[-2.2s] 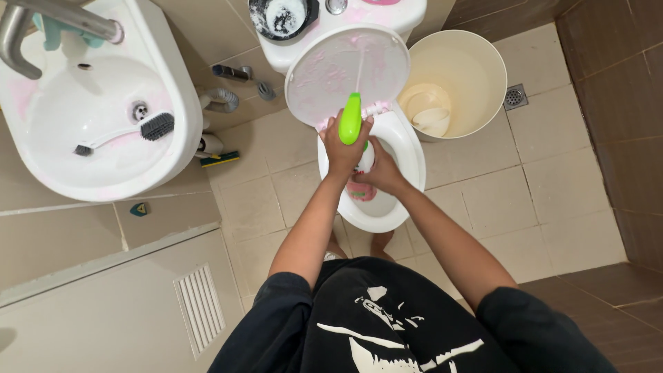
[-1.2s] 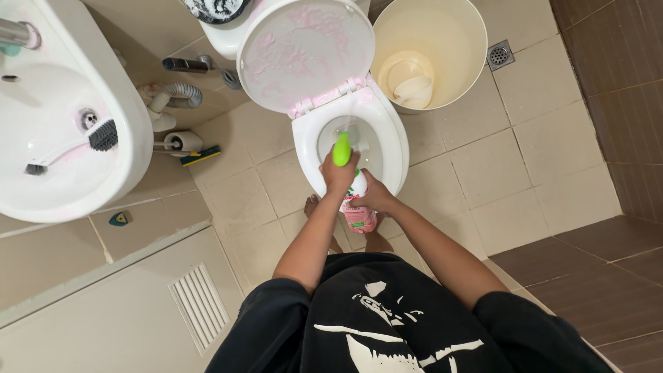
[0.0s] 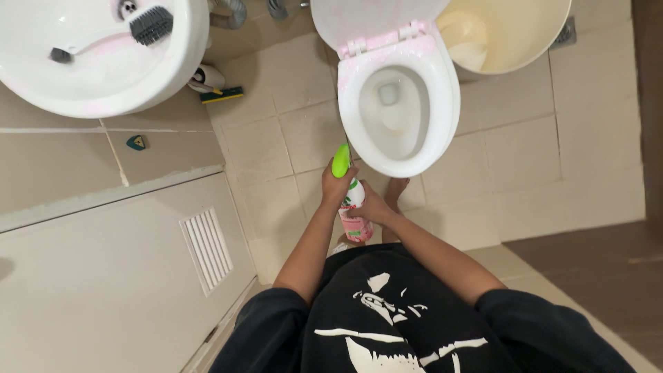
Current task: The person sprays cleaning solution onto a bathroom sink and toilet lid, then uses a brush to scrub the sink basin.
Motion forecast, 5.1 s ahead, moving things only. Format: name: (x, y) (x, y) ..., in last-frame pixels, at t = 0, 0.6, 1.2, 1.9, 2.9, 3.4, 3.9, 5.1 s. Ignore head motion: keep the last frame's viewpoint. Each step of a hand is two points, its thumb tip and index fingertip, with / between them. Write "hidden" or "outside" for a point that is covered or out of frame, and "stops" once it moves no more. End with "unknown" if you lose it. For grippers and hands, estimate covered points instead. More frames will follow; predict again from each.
white spray bottle with green trigger: (352, 197) (331, 202) (372, 218) (395, 180) (356, 174) (345, 183) (342, 145) (379, 45)
white toilet seat: (398, 110) (398, 110) (398, 110) (398, 110) (398, 110) (398, 110) (398, 26) outside
left hand: (356, 166)/(350, 161) (348, 171)/(344, 165) (397, 199)/(394, 186) (423, 158)/(413, 145) (370, 162)/(361, 145) (359, 174)/(353, 159) (355, 134)/(348, 117) (401, 28)/(393, 13)
right hand: (345, 214)/(351, 188) (321, 214)/(332, 192) (355, 218)/(373, 202) (377, 193)/(398, 167) (407, 169)/(411, 166) (416, 161)/(413, 164) (423, 19)/(419, 25) (437, 8)/(420, 7)

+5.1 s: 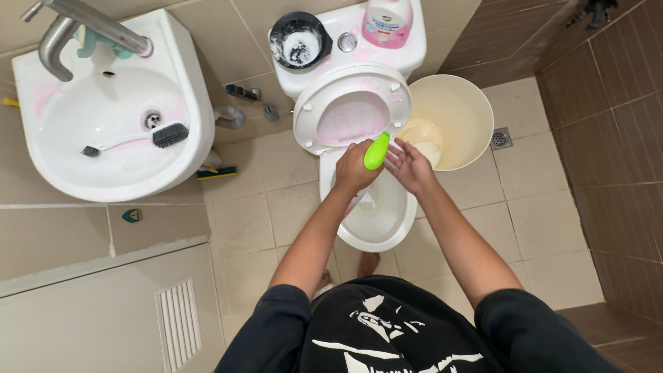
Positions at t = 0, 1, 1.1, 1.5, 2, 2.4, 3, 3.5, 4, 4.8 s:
white spray bottle with green trigger: (365, 174) (347, 180) (331, 175) (301, 189) (298, 211) (325, 220) (343, 231) (353, 242) (343, 270) (378, 234)
left hand: (381, 164)/(375, 152) (357, 160)/(348, 144) (337, 150)/(332, 138) (305, 159)/(298, 152) (302, 181)/(297, 177) (339, 193)/(329, 187) (352, 194)/(346, 195) (367, 209)/(361, 208) (363, 236)/(356, 236) (388, 206)/(386, 201)
right hand: (408, 144)/(395, 140) (414, 224)/(404, 221) (413, 224)/(402, 221) (398, 222)/(388, 219) (398, 228)/(388, 225) (388, 231)/(381, 228) (338, 252)/(346, 230) (344, 263)/(355, 244) (330, 282)/(342, 270) (367, 253)/(381, 235)

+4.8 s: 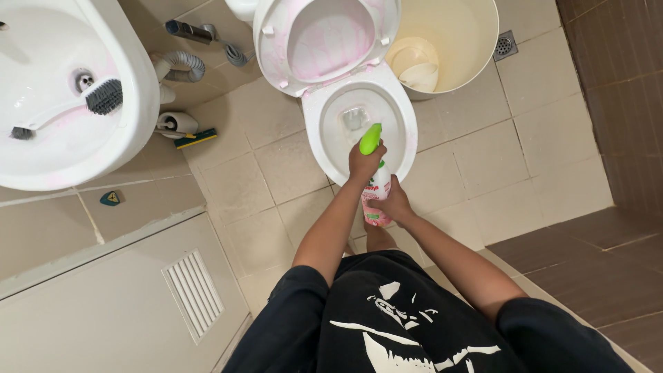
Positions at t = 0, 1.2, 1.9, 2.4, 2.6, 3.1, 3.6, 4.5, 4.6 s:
white spray bottle with green trigger: (376, 181) (398, 177) (362, 240) (330, 238) (325, 228) (314, 202) (320, 182) (348, 175) (346, 156)
left hand: (384, 148)/(381, 144) (412, 142)/(405, 141) (382, 210)/(376, 205) (330, 204)/(325, 201) (325, 196)/(321, 194) (310, 169)/(303, 169) (320, 148)/(314, 148) (348, 168)/(343, 160) (345, 147)/(339, 139)
right hand: (367, 203)/(380, 181) (388, 198)/(399, 178) (354, 257)/(362, 237) (329, 258)/(337, 233) (324, 250)/(331, 225) (315, 225)/(320, 196) (319, 205)/(327, 178) (346, 204)/(358, 173) (344, 186)/(357, 151)

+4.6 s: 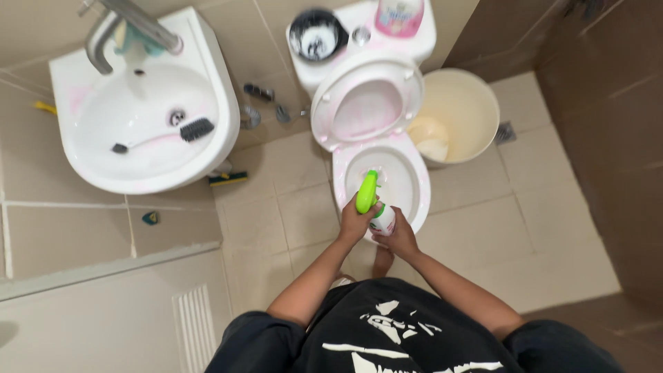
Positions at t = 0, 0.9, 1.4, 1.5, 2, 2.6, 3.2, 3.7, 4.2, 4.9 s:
white spray bottle with green trigger: (378, 211) outside outside outside (303, 25) (246, 174) (156, 225) (79, 231) (93, 222) (101, 234)
pink spray bottle with pink trigger: (399, 15) outside outside outside outside (305, 131) (196, 200) (81, 232) (107, 217) (116, 209)
left hand: (380, 204)/(374, 197) outside outside outside (294, 33)/(283, 12) (247, 174)/(234, 161) (127, 202)/(131, 201) (71, 186)/(63, 194) (94, 197)/(80, 203) (108, 228)/(82, 226)
right hand: (373, 238)/(387, 208) (432, 19)/outside (466, 8)/outside (475, 5)/outside (444, 26)/outside (338, 145)/(346, 111) (251, 172)/(255, 169) (183, 186)/(187, 182) (194, 198)/(194, 191) (190, 211)/(183, 191)

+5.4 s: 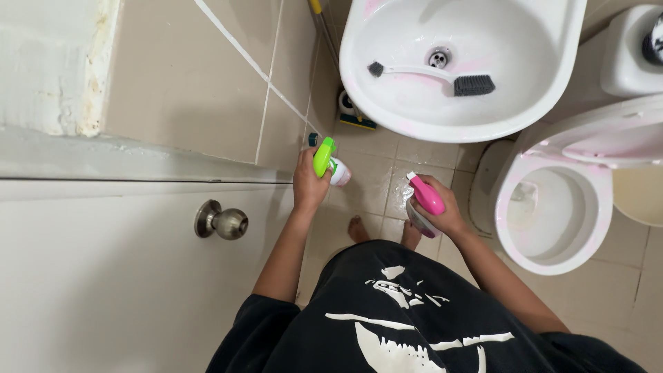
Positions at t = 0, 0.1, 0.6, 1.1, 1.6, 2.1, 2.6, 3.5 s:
white spray bottle with green trigger: (334, 167) (335, 163) (358, 95) outside outside outside outside outside
pink spray bottle with pink trigger: (425, 209) (420, 211) (421, 202) (447, 162) (439, 107) (438, 91) (469, 117) (554, 297)
left hand: (331, 168)/(320, 149) (331, 162)/(320, 141) (365, 72)/(350, 33) outside outside outside (451, 68)/(456, 32) (527, 224)/(536, 211)
right hand: (412, 202)/(414, 180) (408, 202)/(411, 181) (408, 192)/(404, 172) (434, 148)/(424, 128) (433, 90)/(421, 69) (432, 72)/(425, 50) (471, 90)/(476, 70) (570, 260)/(572, 257)

